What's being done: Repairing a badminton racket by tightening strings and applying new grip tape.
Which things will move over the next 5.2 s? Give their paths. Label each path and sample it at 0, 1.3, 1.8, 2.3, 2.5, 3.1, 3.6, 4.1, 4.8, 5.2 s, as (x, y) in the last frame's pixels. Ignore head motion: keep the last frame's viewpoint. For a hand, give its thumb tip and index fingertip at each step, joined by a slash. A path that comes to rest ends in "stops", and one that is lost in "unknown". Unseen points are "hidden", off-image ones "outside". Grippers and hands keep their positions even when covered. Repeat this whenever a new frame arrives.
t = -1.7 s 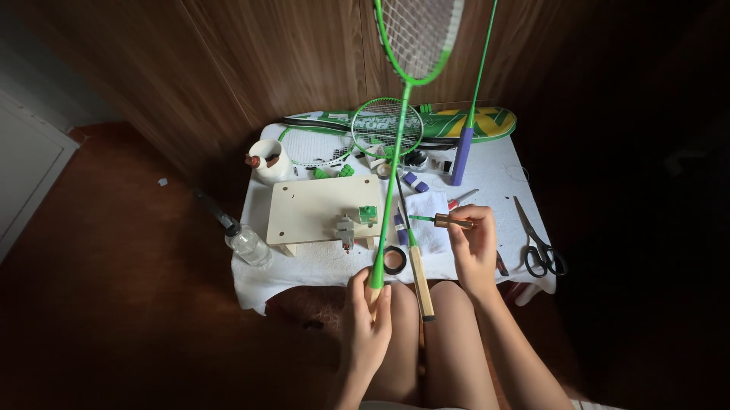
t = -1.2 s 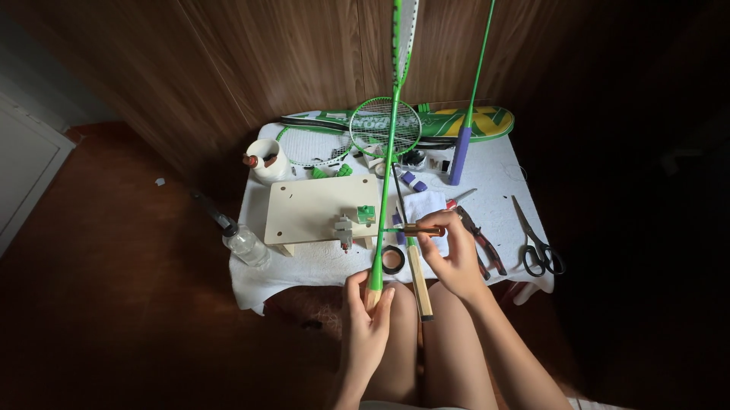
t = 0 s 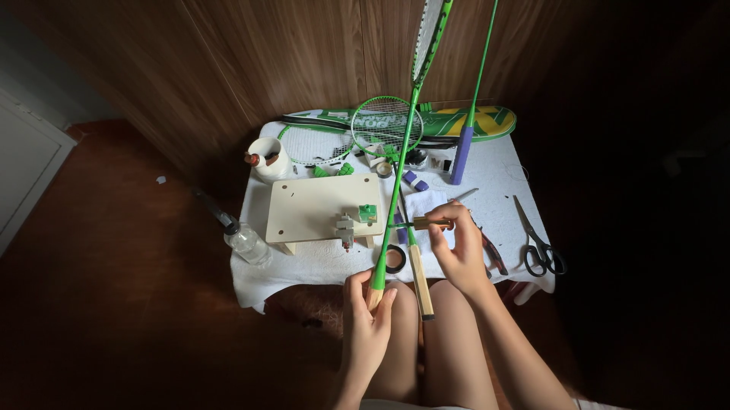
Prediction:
green and white badminton racket with bare wooden handle: (416, 89) (413, 92) (414, 92) (413, 94) (414, 95) (379, 103) (373, 82) (380, 78) (385, 76) (392, 76)
green nail polish brush with gold cap: (422, 223) (418, 232) (421, 226) (421, 227) (421, 217) (446, 201) (415, 210) (402, 204) stops
left hand: (392, 291)/(378, 276) (391, 291)/(377, 277) (391, 292)/(377, 278) (392, 293)/(378, 277) (392, 293)/(378, 278) (396, 294)/(386, 273) (366, 283)/(359, 261) stops
right hand: (430, 227)/(435, 218) (427, 234)/(430, 225) (428, 228)/(431, 219) (430, 226)/(430, 219) (431, 220)/(432, 210) (461, 211)/(460, 201) (422, 218)/(428, 206) (407, 213)/(413, 200) (414, 205)/(416, 202) (411, 206)/(416, 207)

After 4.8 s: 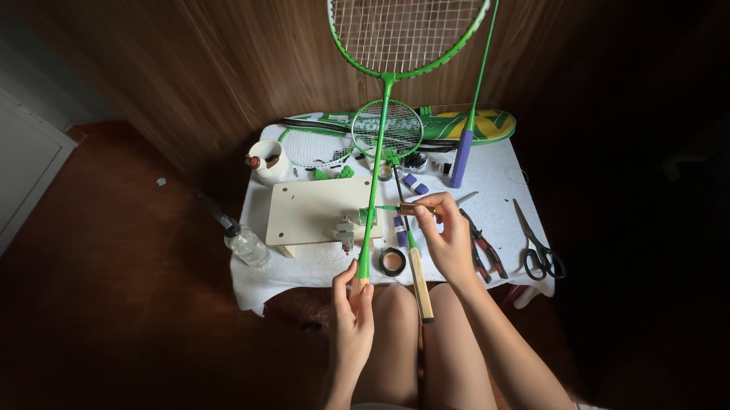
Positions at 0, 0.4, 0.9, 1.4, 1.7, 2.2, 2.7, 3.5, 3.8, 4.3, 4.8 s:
green and white badminton racket with bare wooden handle: (389, 80) (396, 80) (399, 78) (414, 77) (409, 76) (408, 75) (408, 77) (402, 78) (379, 88) (333, 111) (325, 117)
green nail polish brush with gold cap: (408, 208) (406, 210) (408, 211) (416, 215) (422, 215) (414, 215) (412, 215) (426, 204) (456, 192) (379, 199) (372, 204)
left hand: (368, 288)/(360, 268) (369, 289)/(359, 269) (368, 290)/(360, 271) (374, 290)/(363, 268) (374, 291)/(362, 270) (374, 290)/(363, 271) (375, 292)/(364, 272) (384, 299)/(373, 274) (389, 306)/(386, 279) (360, 303)/(345, 277) (354, 307)/(341, 283)
right hand: (416, 209)/(419, 206) (414, 210)/(418, 211) (416, 214)/(421, 210) (419, 223)/(430, 213) (425, 222)/(437, 214) (418, 224)/(428, 215) (416, 223)/(427, 213) (435, 208)/(439, 205) (460, 204)/(464, 193) (382, 201)/(383, 195) (372, 206)/(374, 198)

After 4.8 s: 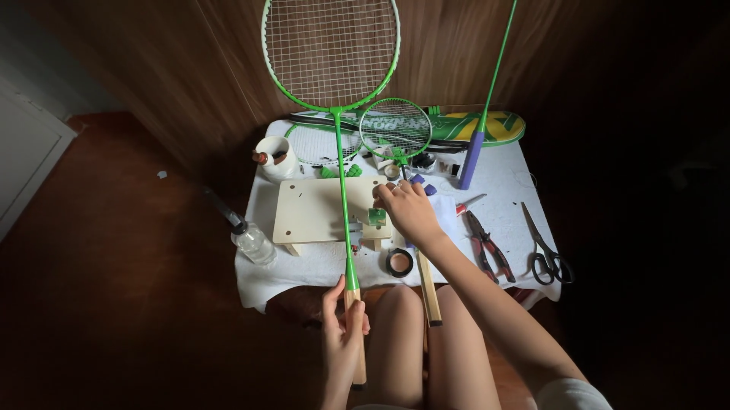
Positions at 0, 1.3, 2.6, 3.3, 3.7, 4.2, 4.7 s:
green and white badminton racket with bare wooden handle: (336, 113) (386, 99) (385, 97) (399, 96) stops
green nail polish brush with gold cap: (380, 202) (422, 202) (421, 201) (419, 207) (427, 196) stops
left hand: (360, 304)/(347, 280) (386, 312)/(376, 281) stops
right hand: (380, 204)/(382, 195) (432, 200)/(433, 197) (431, 200)/(430, 195) (426, 209)/(430, 201) (438, 198)/(439, 190) stops

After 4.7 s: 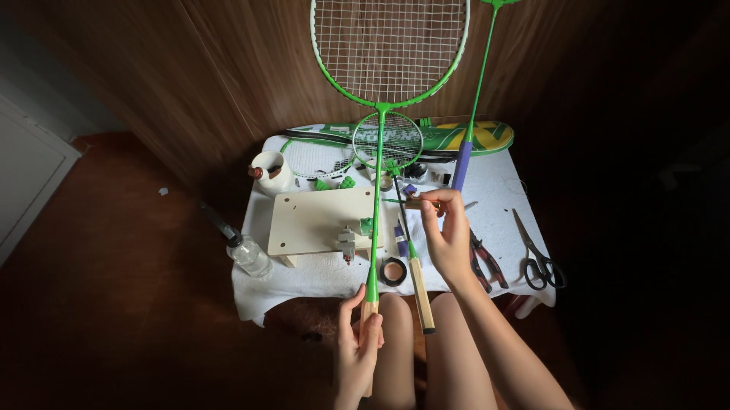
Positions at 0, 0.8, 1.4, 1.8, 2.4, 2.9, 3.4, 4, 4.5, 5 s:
green and white badminton racket with bare wooden handle: (382, 109) (383, 108) (361, 116) (360, 128) (381, 114) (393, 137) (370, 152) (436, 167) (430, 208) (434, 222)
green nail polish brush with gold cap: (414, 204) (417, 204) (486, 237) (607, 308) (663, 359) (662, 358) (657, 362) (602, 304) (498, 207) (479, 183)
left hand: (379, 318)/(367, 290) (379, 318)/(367, 291) (353, 314)/(379, 306) (356, 324)/(374, 292) (364, 335)/(392, 314) (345, 333)/(376, 317) (333, 367)/(362, 353) (361, 361)/(390, 347) (381, 365)/(404, 353) outside/(417, 406)
right hand: (424, 204)/(425, 197) (423, 205)/(428, 198) (499, 239)/(497, 238) (633, 318)/(627, 318) (689, 377)/(682, 375) (683, 375)/(676, 373) (681, 379)/(670, 375) (618, 319)/(609, 304) (499, 209)/(478, 203) (484, 191)/(461, 187)

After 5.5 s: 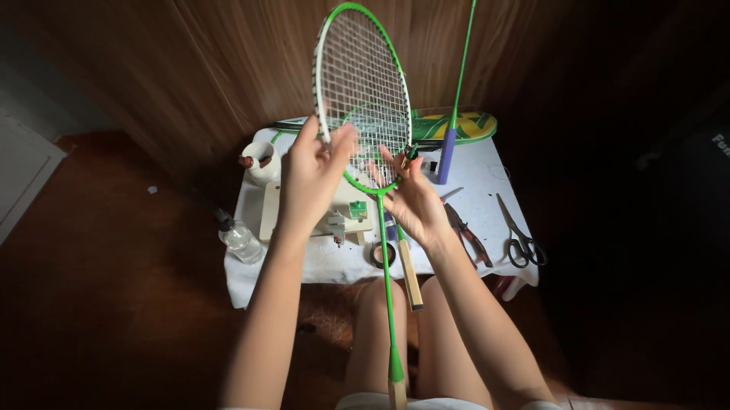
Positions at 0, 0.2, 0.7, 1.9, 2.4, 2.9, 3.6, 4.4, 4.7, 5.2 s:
green and white badminton racket with bare wooden handle: (379, 195) (368, 194) (341, 197) (345, 191) (352, 189) (367, 187) (368, 188) (369, 186) (367, 186) (376, 185)
green nail polish brush with gold cap: (412, 154) (425, 166) (376, 185) (372, 188) (412, 180) (397, 199) (398, 198) (399, 197) (404, 197) (413, 188)
left hand: (355, 141)/(341, 110) (325, 137)/(315, 109) (293, 152)/(283, 129) (297, 147)/(289, 126) (309, 144)/(297, 122) (324, 141)/(314, 117) (323, 140)/(316, 115) (324, 137)/(317, 113) (324, 138)/(314, 114) (318, 134)/(314, 114)
right hand: (425, 154)/(391, 153) (437, 163)/(400, 161) (383, 184)/(376, 165) (375, 193)/(371, 178) (426, 177)/(414, 175) (406, 204)/(412, 202) (409, 193)/(412, 206) (409, 194)/(413, 203) (413, 195)/(418, 204) (422, 196)/(425, 191)

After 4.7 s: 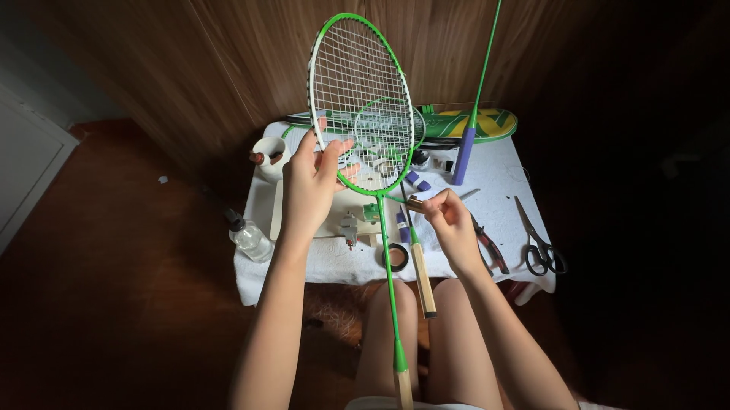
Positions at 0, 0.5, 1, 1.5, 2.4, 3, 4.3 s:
green and white badminton racket with bare wooden handle: (379, 195) (388, 194) (386, 196) (387, 196) (377, 196) (344, 207) (342, 208)
green nail polish brush with gold cap: (415, 205) (425, 196) (422, 196) (417, 193) (435, 189) (382, 193) (375, 202)
left hand: (335, 144)/(324, 118) (329, 141)/(324, 119) (321, 141)/(320, 120) (321, 142)/(320, 121) (313, 144)/(313, 123) (260, 165)/(266, 145) (263, 165)/(266, 145)
right hand: (425, 204)/(430, 212) (434, 205)/(438, 199) (440, 200)/(435, 192) (433, 197)/(429, 192) (442, 192)/(440, 186) (385, 196)/(385, 187) (380, 206)/(375, 194)

